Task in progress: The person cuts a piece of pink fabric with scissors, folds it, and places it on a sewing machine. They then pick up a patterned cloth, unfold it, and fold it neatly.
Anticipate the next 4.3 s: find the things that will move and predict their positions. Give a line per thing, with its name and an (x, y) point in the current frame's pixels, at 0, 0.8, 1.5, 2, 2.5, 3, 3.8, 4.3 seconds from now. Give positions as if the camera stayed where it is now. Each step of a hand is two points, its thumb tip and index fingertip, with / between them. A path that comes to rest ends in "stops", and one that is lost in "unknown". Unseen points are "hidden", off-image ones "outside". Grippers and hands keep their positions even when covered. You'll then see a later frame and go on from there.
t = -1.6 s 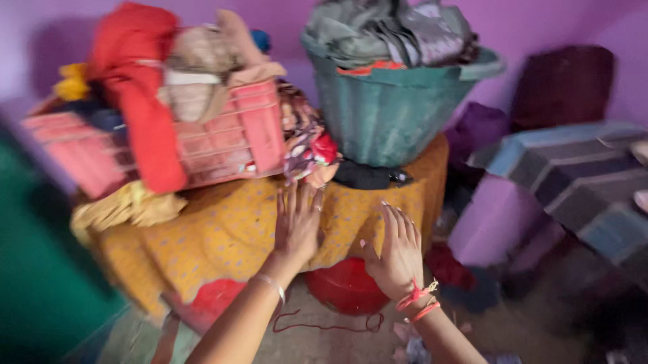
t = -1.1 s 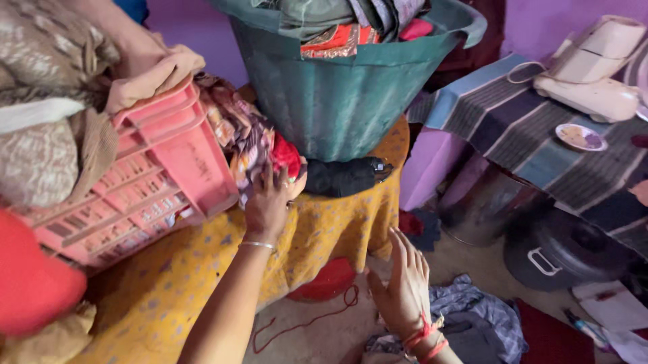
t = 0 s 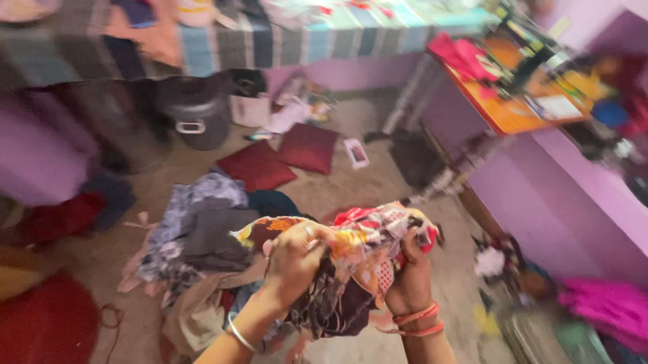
dark floral patterned cloth: (351, 263) (445, 259) (508, 341) outside (526, 356) (496, 301) (504, 281) (499, 255)
left hand: (331, 240)/(331, 231) (460, 265)/(460, 252) (422, 198)/(431, 197) outside/(498, 350) (490, 264)/(501, 265) (483, 322)/(495, 316) (479, 188)/(476, 189) (472, 190)/(475, 189)
right hand: (410, 230)/(386, 217) (456, 273)/(451, 267) outside outside outside (497, 326)/(497, 314) outside outside

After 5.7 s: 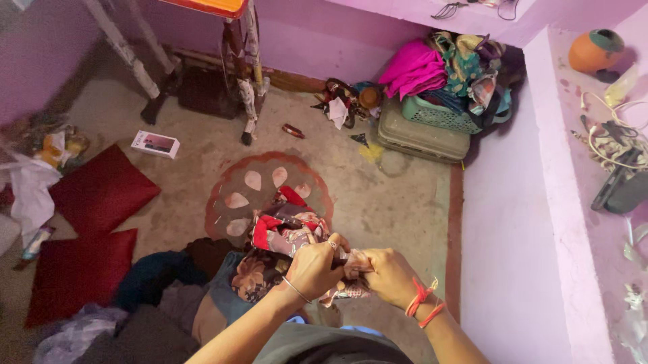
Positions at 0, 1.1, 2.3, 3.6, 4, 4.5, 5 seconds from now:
dark floral patterned cloth: (286, 243) (364, 257) (269, 186) (299, 221) (316, 204) (243, 206) (247, 243)
left hand: (348, 266)/(344, 247) (384, 223)/(370, 210) (199, 229)/(199, 211) (207, 169)/(200, 162) (116, 189)/(115, 183) (111, 195)/(67, 149) (229, 256)/(224, 251)
right hand: (360, 272)/(352, 268) (395, 214)/(390, 211) (383, 161)/(376, 133) (381, 128)/(412, 134) (474, 82)/(501, 85) (357, 125)/(377, 118) (277, 220)/(270, 186)

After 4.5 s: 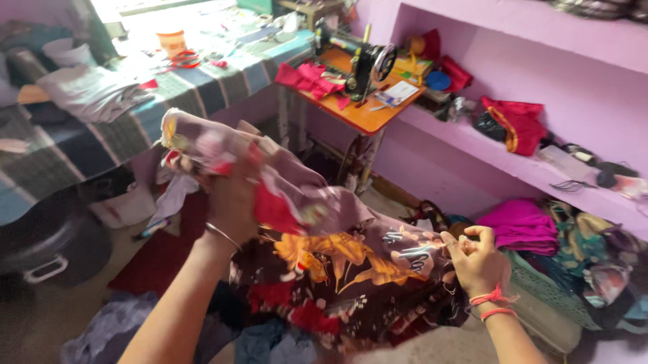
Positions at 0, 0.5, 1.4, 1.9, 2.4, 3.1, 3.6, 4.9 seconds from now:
dark floral patterned cloth: (329, 258) (317, 289) (330, 294) (298, 283) (291, 257) (328, 269) (331, 267) (364, 258)
left hand: (254, 206)/(254, 168) (299, 293)/(296, 287) (292, 261)/(292, 272) (286, 240)/(290, 242) (269, 196)/(273, 195) (249, 221)/(243, 223) (320, 214)/(323, 216) (311, 290)/(305, 289)
right hand: (449, 239)/(470, 240) (350, 283)/(357, 253) (371, 273)/(362, 254) (324, 288)/(308, 267) (327, 247)/(320, 244) (409, 261)/(414, 260) (326, 241)/(320, 238) (483, 187)/(481, 182)

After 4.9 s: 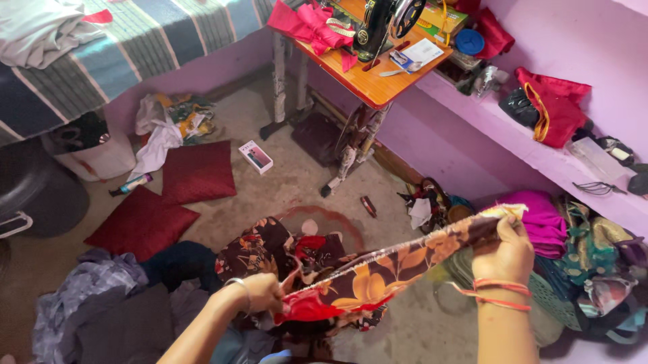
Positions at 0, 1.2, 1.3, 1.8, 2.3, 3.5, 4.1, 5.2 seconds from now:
dark floral patterned cloth: (349, 283) (341, 277) (334, 283) (325, 278) (335, 274) (349, 276) (328, 292) (297, 280)
left hand: (287, 311)/(279, 307) (281, 284)/(277, 273) (292, 285)/(290, 276) (320, 276)/(327, 259) (332, 274)/(324, 254) (324, 290)/(319, 286) (368, 243)/(364, 232) (230, 170)/(236, 164)
right hand: (504, 213)/(502, 206) (438, 229)/(443, 225) (387, 236)/(393, 215) (377, 217)/(369, 216) (419, 196)/(413, 195) (454, 188)/(448, 192) (354, 254)/(354, 236) (411, 276)/(439, 270)

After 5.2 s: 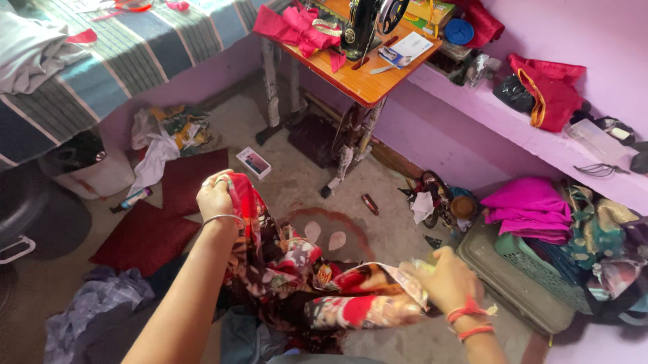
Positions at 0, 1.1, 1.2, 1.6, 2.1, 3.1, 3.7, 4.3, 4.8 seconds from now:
dark floral patterned cloth: (299, 283) (291, 290) (307, 301) (353, 293) (364, 272) (369, 145) (347, 143) (322, 152) (309, 152)
left hand: (225, 178)/(231, 171) (278, 187)/(286, 189) (313, 213)/(324, 222) (350, 217)/(375, 223) (382, 175)/(391, 177) (357, 96)/(364, 101) (348, 92)/(351, 93) (319, 108)/(322, 107) (305, 103)/(310, 106)
right hand: (413, 272)/(441, 263) (340, 316)/(335, 310) (348, 297)/(338, 295) (410, 217)/(379, 219) (409, 174)/(389, 164) (389, 95)/(384, 100) (356, 100)/(356, 106) (319, 103)/(319, 102) (307, 96)/(309, 97)

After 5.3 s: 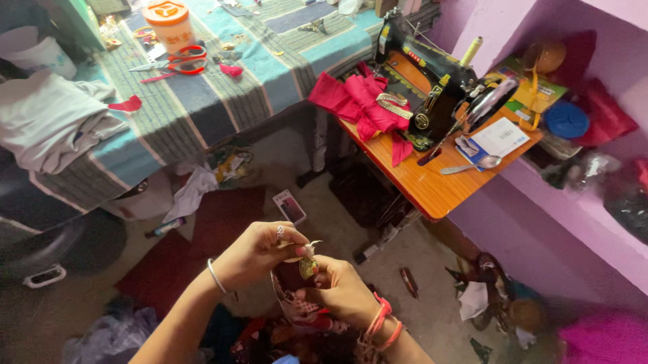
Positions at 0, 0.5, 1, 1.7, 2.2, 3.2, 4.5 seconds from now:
dark floral patterned cloth: (304, 315) (293, 319) (309, 304) (296, 312) (324, 271) (318, 267) (301, 291)
left hand: (302, 254)/(307, 251) (272, 252)/(279, 255) (293, 223)/(301, 224) (225, 204)/(230, 201) (194, 156)/(199, 154) (228, 159)/(234, 160) (270, 237)/(273, 225)
right hand: (299, 293)/(292, 270) (301, 308)/(302, 287) (310, 324)/(309, 310) (338, 337)/(340, 330) (419, 246)/(418, 239) (420, 244)/(418, 240) (325, 316)/(315, 292)

